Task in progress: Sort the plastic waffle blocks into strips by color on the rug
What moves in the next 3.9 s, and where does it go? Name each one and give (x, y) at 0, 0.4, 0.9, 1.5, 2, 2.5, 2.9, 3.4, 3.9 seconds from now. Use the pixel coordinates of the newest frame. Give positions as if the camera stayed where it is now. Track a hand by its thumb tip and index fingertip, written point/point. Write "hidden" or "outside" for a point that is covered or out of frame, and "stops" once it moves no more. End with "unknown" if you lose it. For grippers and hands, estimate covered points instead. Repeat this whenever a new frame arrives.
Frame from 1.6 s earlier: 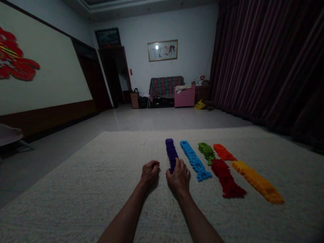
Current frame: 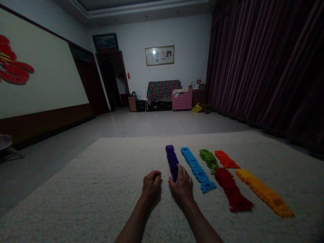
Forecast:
left hand: (158, 177)/(162, 175) (159, 177)/(162, 175) (158, 179)/(162, 179) (158, 179)/(161, 177) (158, 178)/(162, 176) (158, 177)/(162, 175) (158, 178)/(162, 175) (158, 180)/(162, 177) (166, 150)/(165, 147)

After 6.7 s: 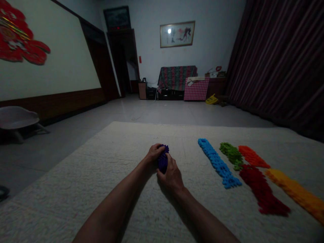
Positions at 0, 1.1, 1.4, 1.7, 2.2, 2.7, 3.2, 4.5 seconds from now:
purple waffle block bunch: (163, 159) (114, 163) (113, 162) (110, 161) (112, 163) stops
blue waffle block bunch: (217, 163) (217, 163) (217, 163) (217, 163) (217, 163) (217, 163) (217, 163) (208, 153)
left hand: (166, 147)/(166, 148) (118, 148)/(118, 144) (121, 148)/(120, 143) (119, 144)/(119, 139) (136, 148)/(137, 142) (164, 166)/(165, 164) stops
right hand: (160, 169)/(166, 153) (104, 193)/(119, 159) (102, 185)/(119, 159) (96, 185)/(117, 155) (163, 169)/(163, 154) (211, 164)/(222, 156) (210, 163)/(214, 155) (203, 157)/(211, 150)

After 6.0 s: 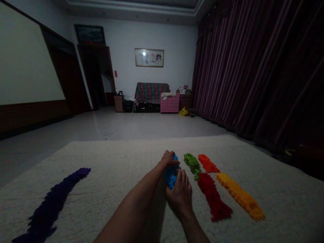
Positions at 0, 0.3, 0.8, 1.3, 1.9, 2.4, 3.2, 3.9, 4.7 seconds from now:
blue waffle block bunch: (172, 172) (172, 170) (172, 171) (169, 174) (157, 180) (107, 192) (59, 197) (38, 213) (38, 213)
left hand: (180, 164)/(174, 154) (177, 151)/(173, 152) (179, 159)/(177, 156) (174, 161)/(173, 159) (164, 171)/(159, 161) (120, 178)/(119, 167) (80, 175)/(83, 163) (76, 201)/(83, 194) (95, 193)/(102, 185)
right hand: (170, 184)/(180, 170) (169, 183)/(180, 170) (169, 183)/(181, 169) (169, 183)/(178, 170) (160, 187)/(165, 173) (112, 200)/(121, 186) (86, 203)/(84, 190) (135, 209)/(129, 206) (135, 211)/(129, 207)

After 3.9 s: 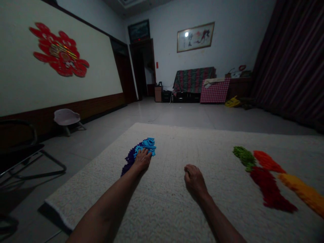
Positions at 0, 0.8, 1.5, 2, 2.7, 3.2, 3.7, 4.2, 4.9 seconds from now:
red waffle block bunch: (270, 190) (270, 190) (262, 179) (253, 176) (175, 155) (149, 160) stops
green waffle block bunch: (245, 157) (245, 157) (245, 157) (245, 157) (245, 157) (245, 157) (245, 157) (245, 160) (232, 162)
left hand: (150, 156)/(153, 155) (159, 156)/(162, 153) (178, 164)/(180, 162) (178, 163)/(180, 162) (171, 145)/(172, 148) (170, 144)/(170, 142) (229, 153)/(222, 147) (248, 150)/(237, 144) (234, 157)/(230, 151)
right hand: (188, 173)/(184, 170) (189, 174)/(184, 170) (252, 173)/(273, 169) (248, 175)/(256, 168) (173, 148)/(177, 147) (197, 153)/(197, 148) (242, 167)/(258, 162) (245, 168)/(259, 161) (234, 167)/(239, 157)

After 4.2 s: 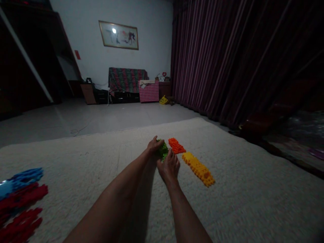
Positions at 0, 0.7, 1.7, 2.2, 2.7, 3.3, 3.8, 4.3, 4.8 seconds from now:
green waffle block bunch: (163, 150) (151, 157) (53, 192) (13, 202) stops
yellow waffle block bunch: (199, 169) (199, 169) (199, 169) (199, 169) (199, 169) (194, 160) (192, 163) (180, 168) (151, 180)
left hand: (164, 140)/(157, 136) (151, 153)/(150, 147) (49, 185)/(50, 174) (47, 181)/(54, 174) (139, 178)/(143, 175) (185, 153)/(185, 152) (186, 156)/(187, 152) (173, 161)/(174, 157) (144, 179)/(143, 170)
right hand: (162, 159)/(169, 148) (152, 164)/(156, 151) (35, 213)/(55, 186) (49, 209)/(43, 195) (179, 167)/(181, 157) (194, 169)/(202, 160) (193, 171)/(196, 159) (181, 173)/(183, 161) (151, 187)/(153, 170)

